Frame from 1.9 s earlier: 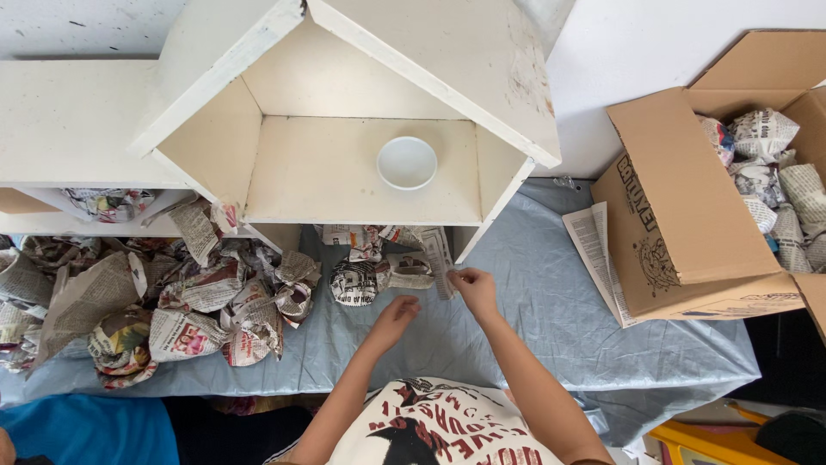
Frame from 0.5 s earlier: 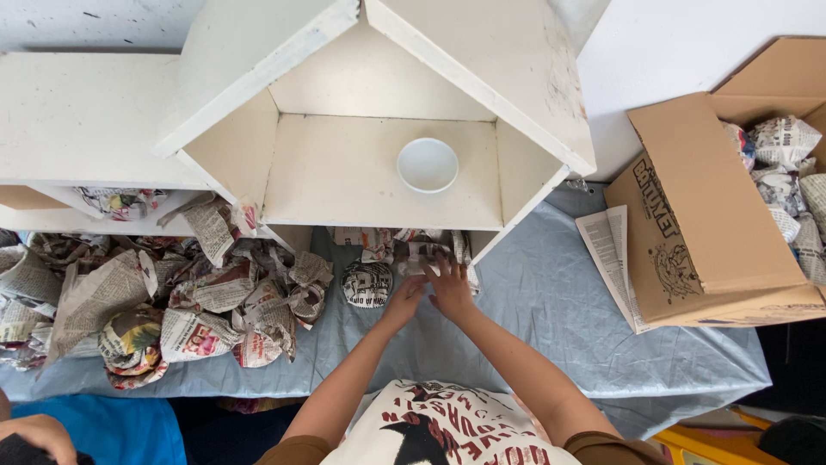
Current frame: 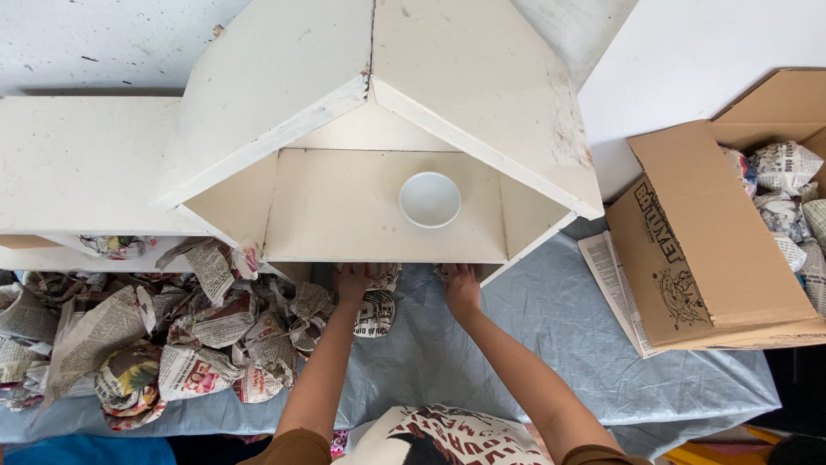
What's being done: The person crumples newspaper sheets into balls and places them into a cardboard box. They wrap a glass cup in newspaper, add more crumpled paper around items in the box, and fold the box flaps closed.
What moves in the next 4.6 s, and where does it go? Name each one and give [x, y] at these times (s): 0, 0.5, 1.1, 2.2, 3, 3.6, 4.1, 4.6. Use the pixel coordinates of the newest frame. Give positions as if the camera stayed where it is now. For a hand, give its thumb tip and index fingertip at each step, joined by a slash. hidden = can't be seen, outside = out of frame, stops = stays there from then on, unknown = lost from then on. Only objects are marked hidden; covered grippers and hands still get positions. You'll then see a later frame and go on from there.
newspaper sheet with red and orange print: [383, 274] [380, 276] [380, 276] hidden hidden [409, 269] [421, 279] [467, 317]
crumpled grey newspaper sheet: hidden hidden hidden [383, 285] [371, 280] [338, 264] [384, 265] [390, 278]
small newspaper scrap: [447, 271] [456, 274] [469, 278] stops
left hand: [369, 251]/[355, 244] [348, 252]/[345, 248] [371, 286]/[361, 269] [337, 300]/[327, 300] [378, 277]/[366, 269] [368, 246]/[358, 233] [404, 267]/[376, 239] [453, 330]/[424, 292]
right hand: [447, 279]/[446, 263] [423, 257]/[427, 237] [400, 263]/[405, 241] [461, 266]/[453, 273] [399, 292]/[388, 273] [406, 269]/[406, 251] [423, 278]/[423, 265] [470, 316]/[467, 306]

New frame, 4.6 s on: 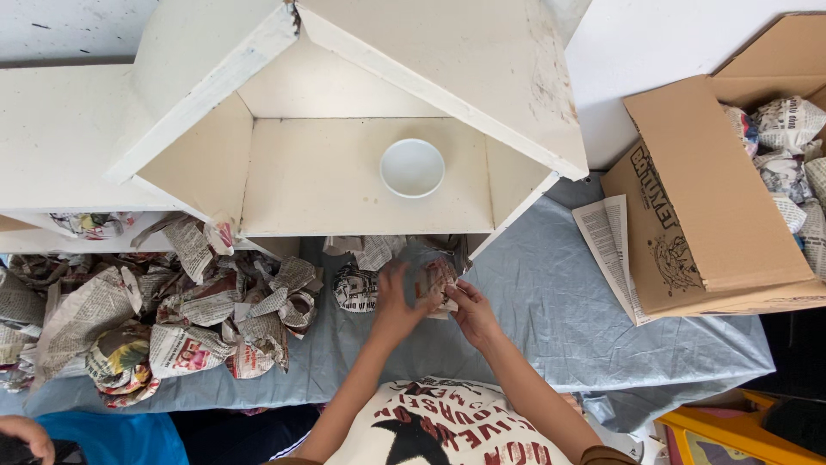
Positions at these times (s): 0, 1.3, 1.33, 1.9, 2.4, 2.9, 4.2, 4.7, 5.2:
small white cup: [413, 168] [413, 168] [413, 168] [413, 168] [413, 168] [413, 168] [501, 329] [527, 328] [490, 317]
newspaper sheet with red and orange print: [436, 287] [475, 338] [483, 332] [475, 306] [449, 310] [438, 315] [455, 323] [494, 317] [495, 323]
left hand: [432, 303]/[402, 266] [422, 314]/[408, 294] [428, 320]/[414, 299] [429, 321]/[446, 312] [421, 313]/[416, 309] [415, 319]/[405, 309] [422, 333]/[421, 329] [453, 324]/[448, 320] [449, 331]/[445, 323]
right hand: [451, 289]/[450, 280] [517, 322]/[503, 320] [514, 323]/[499, 320] [467, 363]/[464, 349] [466, 366]/[477, 327] [434, 209]/[457, 186] [512, 319]/[504, 317] [533, 316]/[541, 308] [498, 308]/[508, 300]

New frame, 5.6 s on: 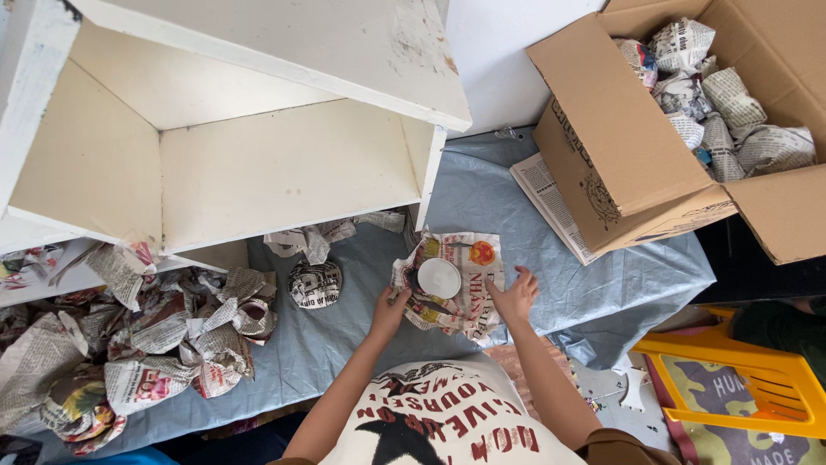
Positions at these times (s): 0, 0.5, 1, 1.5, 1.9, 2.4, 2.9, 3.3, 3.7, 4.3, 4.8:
newspaper sheet with red and orange print: [449, 283] [460, 268] [447, 262] [447, 257] [445, 253] [446, 254] [446, 261] [437, 274] [434, 273] [433, 278] [431, 284]
left hand: [409, 286]/[410, 283] [444, 276]/[443, 280] [431, 307]/[418, 268] [434, 289]/[431, 284] [420, 272]/[403, 250] [434, 289]/[432, 268] [433, 292]/[435, 273] [429, 295]/[428, 288] [432, 295]/[431, 273] [426, 289]/[434, 276] [432, 291]/[415, 269]
right hand: [484, 280]/[514, 266] [468, 288]/[460, 293] [457, 280]/[443, 264] [444, 280]/[445, 262] [436, 304]/[432, 280] [440, 302]/[434, 281] [463, 265]/[477, 244] [440, 263]/[437, 250] [442, 291]/[436, 272] [446, 273]/[450, 256] [435, 279]/[432, 276]

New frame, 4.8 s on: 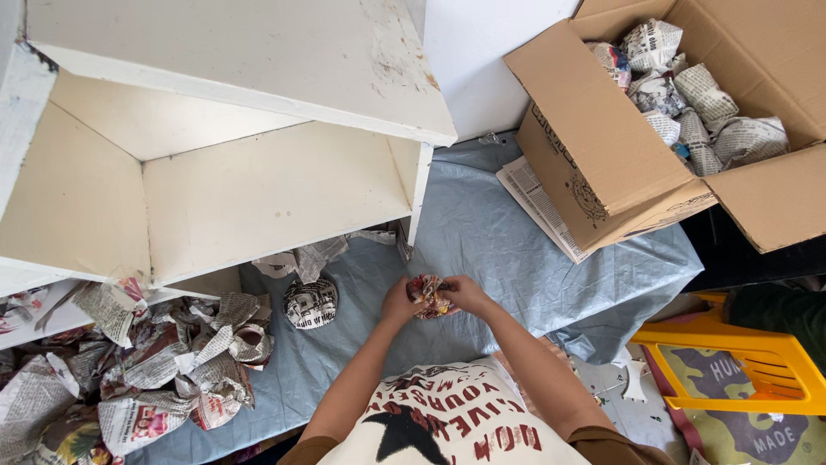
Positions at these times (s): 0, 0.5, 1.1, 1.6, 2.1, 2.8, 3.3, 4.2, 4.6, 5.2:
newspaper sheet with red and orange print: [430, 296] [456, 287] [621, 250] [803, 154] [748, 106] [694, 139] [694, 139] [691, 141] [700, 139] [700, 139]
left hand: [431, 303]/[413, 282] [455, 292]/[463, 281] [658, 240]/[642, 227] outside [704, 141]/[715, 111] [681, 124]/[688, 109] [688, 126]/[697, 115] [708, 144]/[691, 145] [745, 149]/[716, 137] [621, 234]/[617, 208]
right hand: [434, 291]/[429, 288] [465, 285]/[471, 275] [676, 244]/[661, 213] outside [789, 119]/[768, 74] [727, 164]/[720, 106] [732, 159]/[719, 96] [738, 128]/[721, 117] [811, 126]/[806, 98] outside

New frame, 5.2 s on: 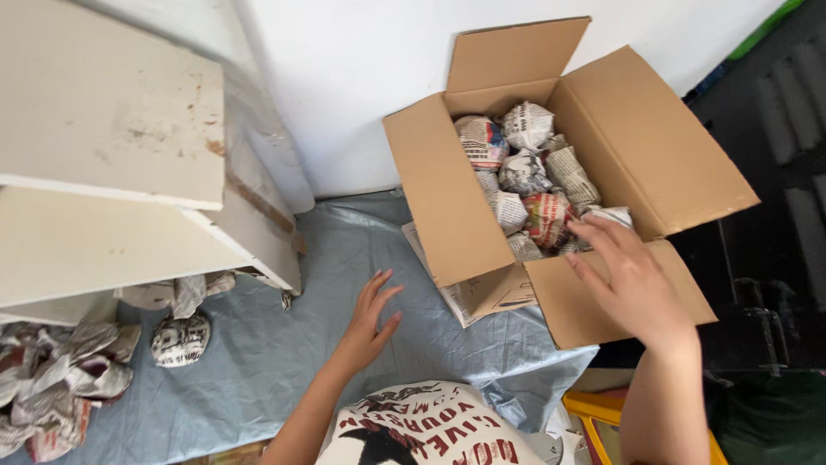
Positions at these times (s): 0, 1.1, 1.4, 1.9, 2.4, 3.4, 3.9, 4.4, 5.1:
black-and-white newspaper bundle: [181, 338] [143, 338] [145, 344] [220, 362] [376, 325] [496, 164] [491, 163] [489, 169] [489, 169]
left hand: [400, 317]/[401, 288] [140, 348]/[90, 331] [147, 358]/[91, 327] [223, 387]/[181, 347] [330, 315]/[353, 300] [440, 259]/[451, 264] [413, 274]/[426, 271] [239, 345]/[257, 336] [61, 410]/[80, 400]
right hand: [575, 263]/[574, 228] [213, 391]/[211, 376] [179, 373]/[186, 357] [188, 379]/[213, 354] [357, 349]/[379, 321] [484, 161]/[504, 132] [488, 161]/[498, 134] [280, 305]/[271, 271] [99, 401]/[103, 384]

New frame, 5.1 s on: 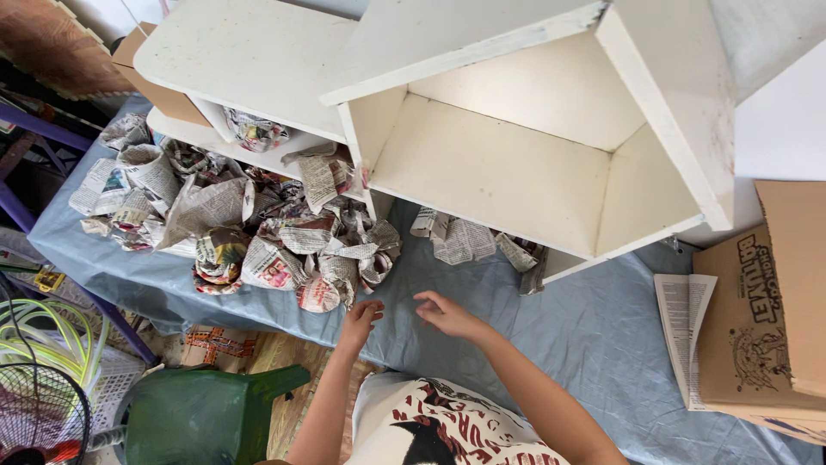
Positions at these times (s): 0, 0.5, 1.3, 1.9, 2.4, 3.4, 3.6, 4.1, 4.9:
red-and-white newspaper bundle: [318, 294] [313, 292] [323, 295] [390, 328] [529, 348] outside outside outside outside
left hand: [376, 300]/[383, 297] [331, 290]/[327, 286] [315, 287]/[308, 299] [365, 328]/[365, 334] [506, 358]/[502, 360] outside/[820, 391] outside/[820, 393] outside outside
right hand: [417, 312]/[412, 297] [345, 283]/[373, 243] [341, 318]/[341, 311] [385, 331]/[393, 318] [552, 367]/[569, 348] outside outside outside outside

